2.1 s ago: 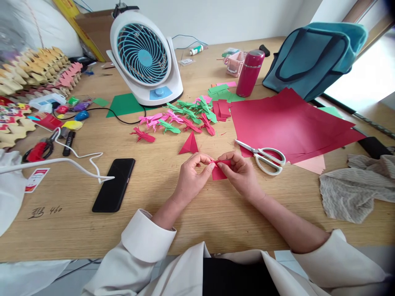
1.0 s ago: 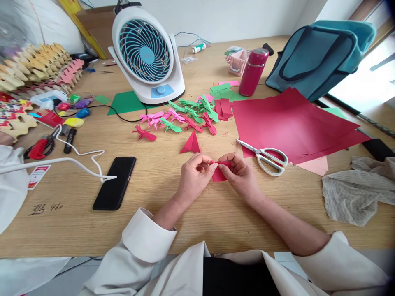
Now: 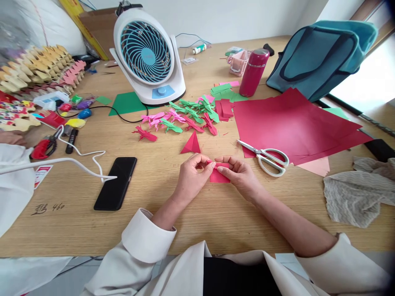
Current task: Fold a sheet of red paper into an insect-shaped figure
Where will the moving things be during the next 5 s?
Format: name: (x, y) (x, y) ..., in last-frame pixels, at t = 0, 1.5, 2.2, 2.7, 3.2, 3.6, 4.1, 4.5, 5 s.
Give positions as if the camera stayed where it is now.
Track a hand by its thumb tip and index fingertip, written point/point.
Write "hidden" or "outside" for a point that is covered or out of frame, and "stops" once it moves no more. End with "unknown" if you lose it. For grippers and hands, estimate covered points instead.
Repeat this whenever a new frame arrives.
left hand: (213, 164)/(211, 167) (220, 171)/(213, 169) (216, 169)/(212, 172) (218, 168)/(211, 173) (219, 168)/(213, 173) (219, 170)/(215, 170) (219, 169)/(213, 172) (216, 165)/(213, 173) (215, 165)/(209, 172)
right hand: (217, 167)/(216, 162) (215, 172)/(218, 174) (214, 172)/(216, 173) (214, 172)/(219, 175) (214, 172)/(219, 174) (213, 173)/(219, 177) (212, 176)/(218, 178) (212, 175)/(218, 179) (215, 172)/(221, 174)

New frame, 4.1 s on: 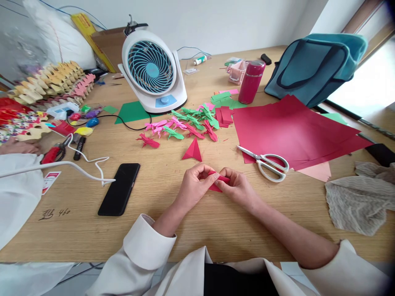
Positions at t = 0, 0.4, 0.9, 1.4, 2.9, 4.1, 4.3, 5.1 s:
small folded red paper: (217, 183) (215, 183) (217, 177) (221, 175) (227, 191) stops
left hand: (219, 174)/(214, 178) (216, 171)/(213, 179) (215, 171)/(209, 177) (214, 174)/(213, 175) (216, 190)/(221, 190) (226, 201)/(224, 200) stops
right hand: (212, 182)/(219, 183) (213, 181)/(219, 184) (215, 177)/(221, 180) (220, 176)/(220, 178) (232, 198)/(232, 196) (232, 200)/(232, 199) (233, 200)/(232, 199) (234, 197)/(232, 199)

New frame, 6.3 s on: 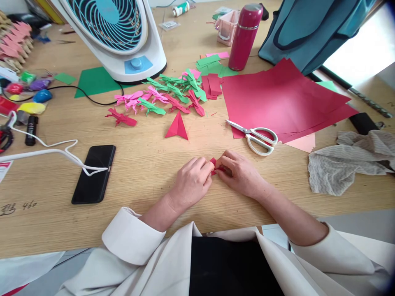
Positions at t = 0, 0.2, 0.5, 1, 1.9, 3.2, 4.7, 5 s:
left hand: (206, 173)/(210, 174) (207, 177)/(214, 174) (207, 183)/(217, 175) (206, 185)/(217, 174) (206, 184)/(217, 174) (206, 184)/(216, 175) (202, 177)/(211, 174) (206, 159)/(205, 151)
right hand: (220, 170)/(219, 172) (218, 170)/(218, 171) (220, 166)/(219, 169) (235, 181)/(220, 177) (232, 181)/(217, 176) (230, 182)/(220, 178) (219, 170)/(221, 167) (215, 161)/(220, 156)

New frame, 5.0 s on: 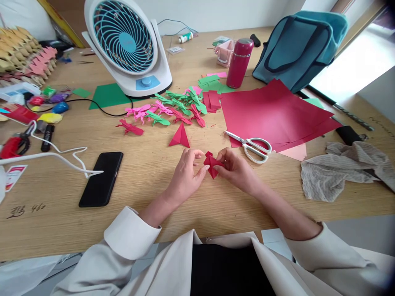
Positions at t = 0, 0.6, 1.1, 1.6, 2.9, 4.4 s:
small folded red paper: (212, 164) (212, 163) (213, 172) (213, 176) (213, 175) (214, 173)
left hand: (206, 166)/(205, 158) (208, 159)/(208, 160) (208, 166)/(211, 165) (207, 174)/(212, 176) (208, 181)/(208, 184) (205, 177)/(210, 179)
right hand: (214, 168)/(219, 163) (221, 162)/(221, 164) (221, 171)/(212, 166) (217, 179)/(213, 175) (216, 183)/(218, 185) (221, 185)/(211, 181)

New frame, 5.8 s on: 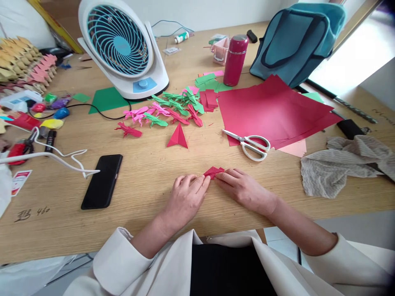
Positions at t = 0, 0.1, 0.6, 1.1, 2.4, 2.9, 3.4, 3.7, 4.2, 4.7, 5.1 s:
small folded red paper: (213, 173) (214, 172) (216, 172) (216, 172) (197, 144) (198, 148) (198, 153) (198, 154) (196, 153) (192, 151) (196, 152)
left hand: (204, 191)/(211, 178) (207, 191)/(211, 174) (215, 196)/(211, 172) (217, 200)/(211, 171) (204, 148)/(200, 149) (205, 151)/(203, 150) (203, 151)/(198, 154) (204, 152)/(199, 154) (202, 151)/(197, 153) (197, 148)/(192, 151) (200, 150)/(196, 154)
right hand: (222, 188)/(216, 186) (221, 189)/(217, 186) (220, 190)/(214, 184) (219, 189)/(214, 184) (202, 141)/(204, 137) (202, 146)/(207, 151) (201, 151)/(206, 156) (201, 151)/(205, 156) (199, 154)/(204, 162) (197, 162)/(203, 166) (194, 163)/(202, 165)

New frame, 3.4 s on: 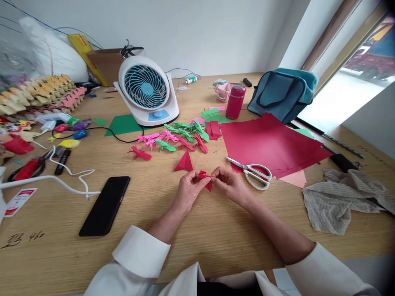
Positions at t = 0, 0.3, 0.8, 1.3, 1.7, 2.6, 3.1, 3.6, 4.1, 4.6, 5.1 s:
right hand: (209, 178)/(213, 182) (209, 179)/(212, 183) (207, 181)/(211, 188) (204, 188)/(210, 193) (202, 189)/(208, 192) (203, 191)/(216, 196) (204, 191)/(210, 198) (204, 189)/(213, 194) (205, 188)/(214, 194) (202, 190)/(216, 196) (210, 179)/(214, 185)

